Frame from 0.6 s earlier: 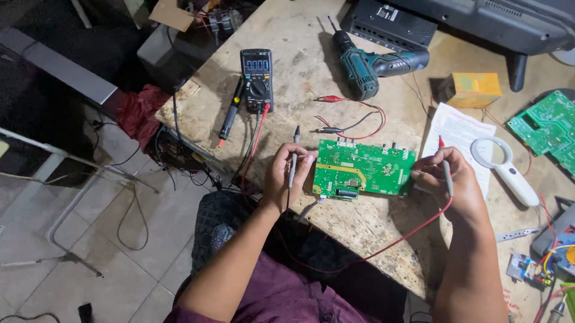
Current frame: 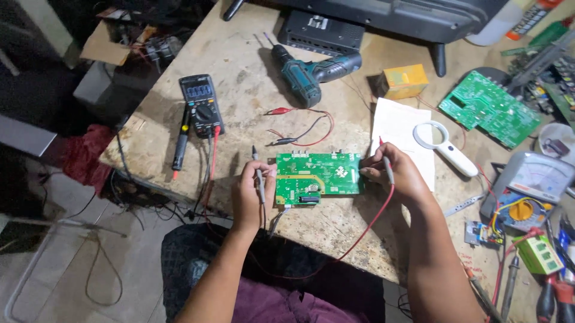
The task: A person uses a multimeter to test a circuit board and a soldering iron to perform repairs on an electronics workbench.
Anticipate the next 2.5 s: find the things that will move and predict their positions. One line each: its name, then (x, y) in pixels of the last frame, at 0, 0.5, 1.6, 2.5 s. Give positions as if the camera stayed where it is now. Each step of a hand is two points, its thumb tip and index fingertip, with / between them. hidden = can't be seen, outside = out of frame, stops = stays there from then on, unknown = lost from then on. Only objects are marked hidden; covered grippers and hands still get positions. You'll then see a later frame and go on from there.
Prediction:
black-tipped gray multimeter probe: (259, 175) (261, 176) (248, 175) (244, 177)
red-tipped gray multimeter probe: (387, 162) (395, 156) (393, 156) (397, 153)
left hand: (272, 173)/(268, 171) (273, 172)/(270, 170) (266, 169)/(261, 169) (262, 174)/(256, 173)
right hand: (365, 173)/(374, 161) (373, 158)/(383, 153) (366, 165)/(380, 152) (372, 166)/(390, 152)

